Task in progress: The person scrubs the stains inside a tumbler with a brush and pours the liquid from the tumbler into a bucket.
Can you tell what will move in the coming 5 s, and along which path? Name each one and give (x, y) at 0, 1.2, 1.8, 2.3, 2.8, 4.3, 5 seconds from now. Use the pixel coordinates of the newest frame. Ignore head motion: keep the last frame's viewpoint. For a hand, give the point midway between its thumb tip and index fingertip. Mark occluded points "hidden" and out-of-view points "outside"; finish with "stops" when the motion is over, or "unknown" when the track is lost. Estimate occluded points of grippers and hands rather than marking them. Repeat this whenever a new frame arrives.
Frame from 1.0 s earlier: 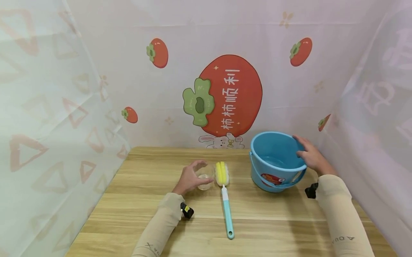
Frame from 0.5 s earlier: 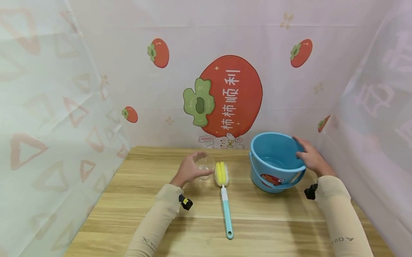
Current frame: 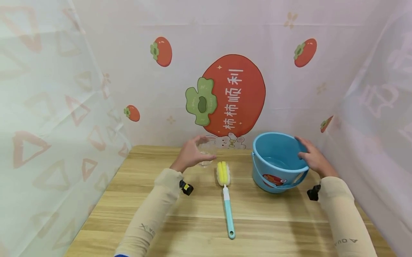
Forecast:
clear glass tumbler: (206, 151) (235, 136) (243, 132) (252, 135) (257, 136) (256, 133) (253, 129)
left hand: (212, 149) (240, 136) (250, 133) (257, 136) (262, 139) (262, 132) (264, 133)

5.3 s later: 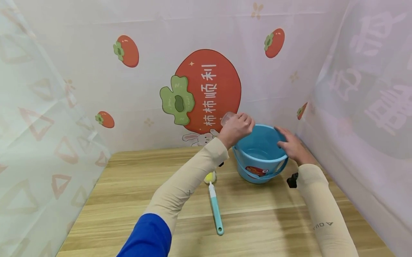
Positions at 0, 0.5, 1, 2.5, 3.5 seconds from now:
clear glass tumbler: (234, 123) (239, 121) (240, 123) (197, 131) (187, 174)
left hand: (245, 124) (253, 123) (254, 125) (199, 128) (190, 168)

